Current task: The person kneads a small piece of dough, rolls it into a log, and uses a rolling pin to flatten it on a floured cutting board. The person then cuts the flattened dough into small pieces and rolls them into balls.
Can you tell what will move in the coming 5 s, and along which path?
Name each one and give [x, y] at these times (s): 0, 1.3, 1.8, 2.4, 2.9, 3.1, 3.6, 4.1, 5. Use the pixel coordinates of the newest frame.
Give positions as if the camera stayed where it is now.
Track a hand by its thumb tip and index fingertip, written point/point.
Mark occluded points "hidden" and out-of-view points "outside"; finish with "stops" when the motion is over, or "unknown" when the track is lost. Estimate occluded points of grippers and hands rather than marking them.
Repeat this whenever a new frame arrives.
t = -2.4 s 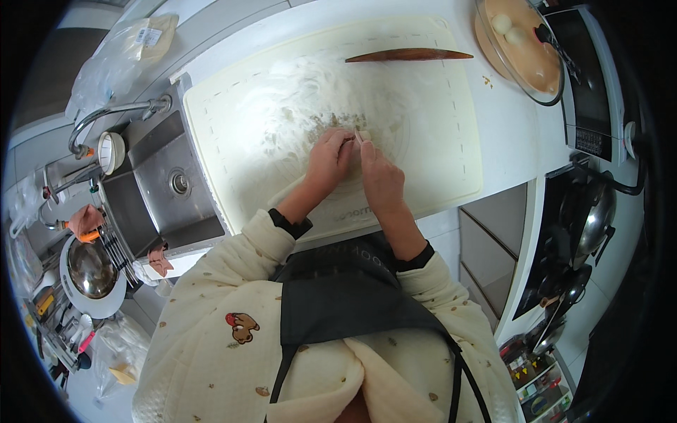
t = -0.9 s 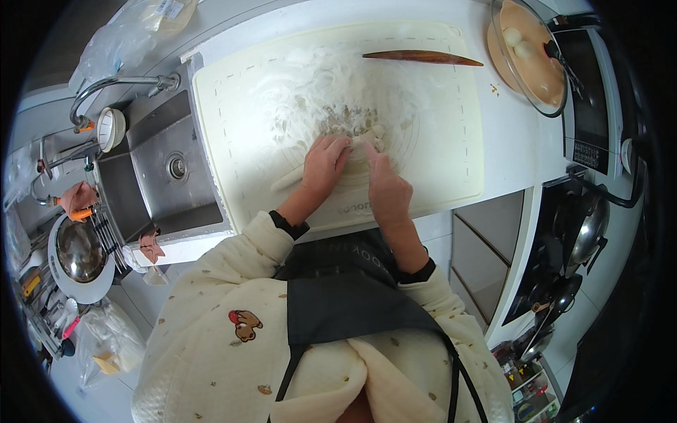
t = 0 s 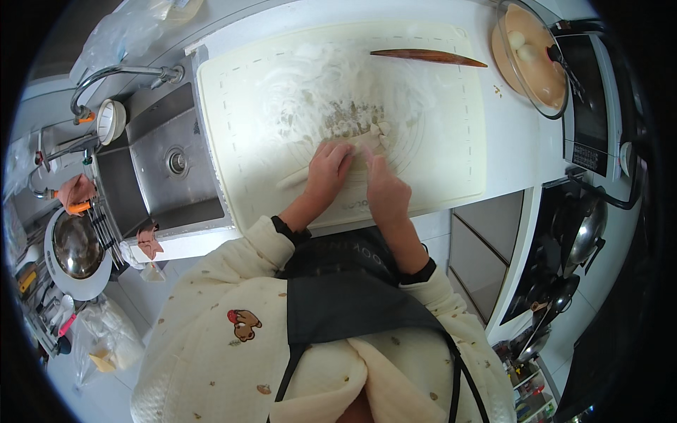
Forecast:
pink dough scraper: [368, 151] [349, 149] [354, 147] [343, 153] [335, 158] [331, 158] [328, 143] [329, 170] [317, 169]
long dough log: [323, 162] [315, 162] [313, 165] [310, 169] [304, 167] [304, 168] [300, 167] [304, 178] [292, 177]
left hand: [349, 157]/[349, 149] [340, 152]/[341, 146] [332, 162]/[330, 154] [336, 166]/[339, 156] [323, 159]/[321, 150] [324, 160]/[323, 151] [319, 164]/[314, 155] [321, 172]/[320, 163] [307, 169]/[304, 162]
right hand: [369, 164]/[375, 163] [356, 166]/[356, 158] [355, 160]/[360, 158] [350, 169]/[350, 162] [343, 171]/[345, 169] [340, 173]/[342, 171] [337, 155]/[342, 154] [337, 182]/[340, 182] [328, 180]/[329, 180]

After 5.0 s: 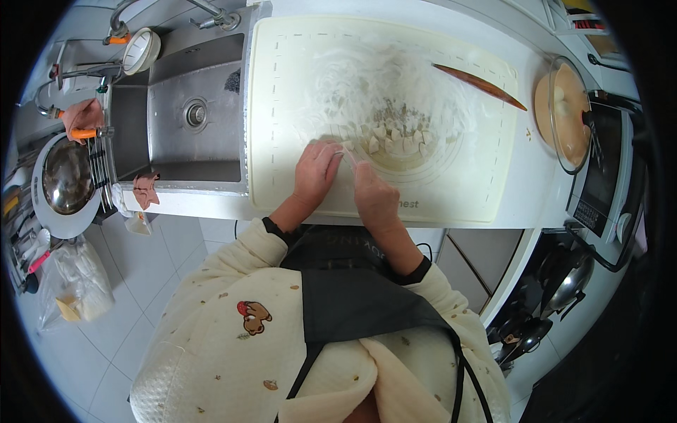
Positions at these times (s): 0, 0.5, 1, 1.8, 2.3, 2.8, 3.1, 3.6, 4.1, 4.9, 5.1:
pink dough scraper: [351, 158] [343, 145] [348, 167] [346, 160] [335, 162] [343, 166] [336, 175] [333, 159] [324, 176] stops
long dough log: [322, 159] [322, 159] [322, 170] [315, 165] [315, 170] [316, 175] [318, 179] [316, 178] [308, 178] stops
left hand: [339, 155]/[339, 148] [342, 157]/[343, 149] [336, 168]/[337, 161] [326, 163]/[324, 156] [329, 166]/[329, 158] [326, 173]/[322, 164] [328, 177]/[325, 170] [325, 176]/[322, 165] [318, 174]/[313, 167] stops
right hand: [358, 172]/[360, 172] [350, 159]/[349, 147] [352, 181]/[359, 186] [352, 172]/[353, 172] [343, 176]/[341, 168] [348, 176]/[351, 176] [340, 187]/[348, 191] [339, 169]/[342, 164] [328, 186]/[337, 189] [335, 184]/[342, 187] [327, 186]/[339, 190]

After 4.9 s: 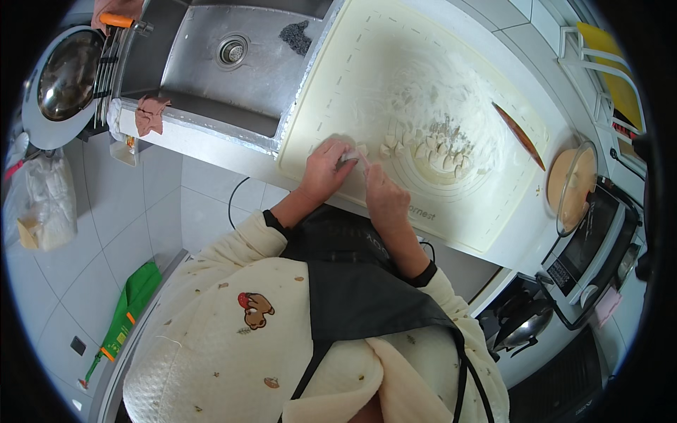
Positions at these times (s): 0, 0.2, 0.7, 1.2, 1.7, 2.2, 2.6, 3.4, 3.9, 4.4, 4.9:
pink dough scraper: [364, 160] [360, 160] [361, 163] [360, 159] [372, 160] [395, 174] [384, 169] [373, 167] [366, 159] [364, 151] [376, 168]
long dough log: [342, 159] [341, 159] [341, 161] [335, 157] [341, 157] [357, 159] [357, 158] [355, 153] [352, 154] [354, 154] [352, 163]
right hand: [367, 174]/[373, 178] [361, 173]/[371, 181] [360, 172]/[370, 180] [362, 167]/[371, 175] [373, 170]/[381, 173] [397, 172]/[405, 177] [382, 176]/[392, 180] [370, 175]/[379, 178] [366, 170]/[373, 175] [365, 158]/[364, 143] [375, 174]/[384, 179]

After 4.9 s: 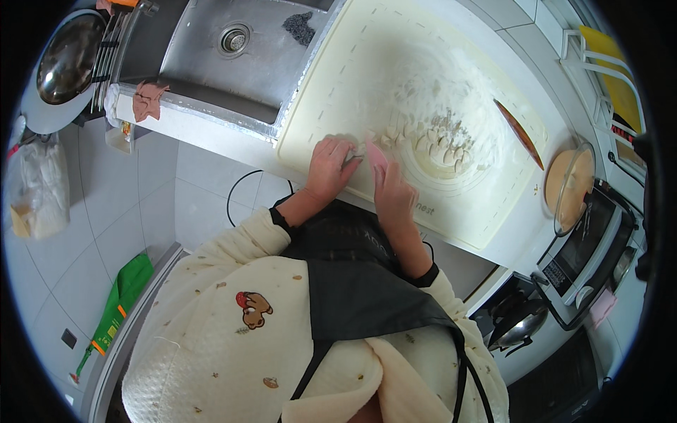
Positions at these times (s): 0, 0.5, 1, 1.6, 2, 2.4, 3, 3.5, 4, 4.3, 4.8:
pink dough scraper: [377, 159] [366, 161] [362, 155] [488, 186] [451, 208] [470, 211] [488, 214] stops
bunch of small dough pieces: [429, 144] [429, 144] [429, 144] [429, 144] [429, 144] [429, 144] [440, 128] [431, 130] [438, 136] [443, 132] [451, 111]
small dough end scrap: hidden hidden hidden [364, 145] [491, 174] [499, 174] [510, 176] stops
left hand: [356, 159]/[352, 149] [355, 160]/[355, 155] [357, 159]/[357, 155] [364, 151]/[364, 144] [490, 177]/[486, 165] [463, 188]/[475, 167] [382, 92]/[380, 73] [401, 96]/[412, 87] [383, 91]/[387, 84] [383, 89]/[386, 82] [389, 88]/[393, 79]
right hand: [375, 165]/[384, 171] [365, 174]/[375, 180] [364, 169]/[369, 171] [488, 188]/[488, 190] [447, 205]/[449, 205] [472, 211]/[480, 211] [471, 129]/[488, 122] [447, 112]/[439, 100] [398, 121]/[412, 98] [407, 119]/[429, 97] [423, 93]/[445, 75]

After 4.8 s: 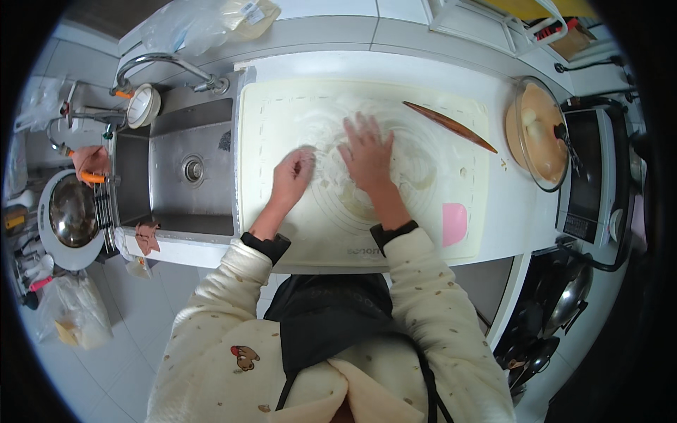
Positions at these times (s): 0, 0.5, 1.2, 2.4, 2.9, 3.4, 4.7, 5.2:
bunch of small dough pieces: [362, 153] [365, 167] [348, 175] [347, 165] [351, 170] [360, 170] [350, 164] [343, 159]
left hand: [309, 163]/[310, 153] [367, 122]/[367, 99] [313, 159]/[319, 149] [304, 155]/[316, 149] [300, 154]/[315, 149] [279, 163]/[292, 157] [290, 160]/[297, 156] [292, 158]/[299, 152]
right hand: [340, 149]/[348, 122] [386, 165]/[421, 144] [331, 183]/[333, 155] [318, 160]/[318, 131] [349, 152]/[361, 126] [327, 186]/[329, 158] [338, 153]/[339, 124] [346, 176]/[359, 146]

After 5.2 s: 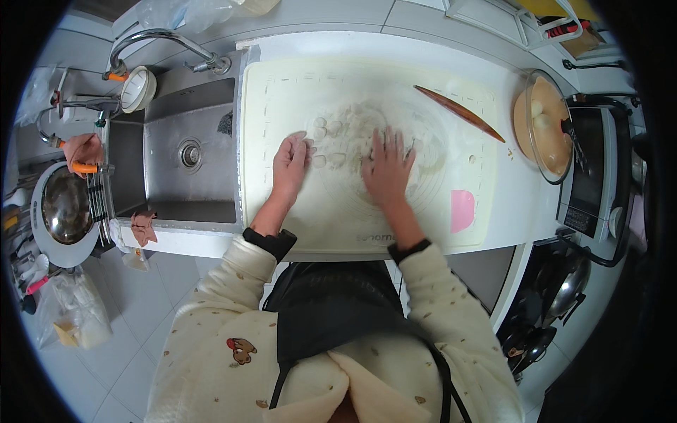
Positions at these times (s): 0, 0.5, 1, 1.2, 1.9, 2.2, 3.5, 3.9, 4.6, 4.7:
bunch of small dough pieces: [354, 143] [355, 144] [330, 137] stops
left hand: [301, 140]/[308, 134] [352, 149]/[346, 121] [347, 154]/[345, 134] [384, 175]/[382, 157] [363, 193]/[356, 174] [351, 193]/[343, 175] [363, 189]/[351, 166] [367, 193]/[355, 167] [360, 194]/[352, 168] [360, 193]/[355, 168]
right hand: [355, 160]/[371, 130] [395, 164]/[414, 143] [370, 200]/[402, 169] [383, 179]/[418, 146] [389, 186]/[414, 162] [389, 200]/[407, 175] [385, 203]/[400, 179] unknown

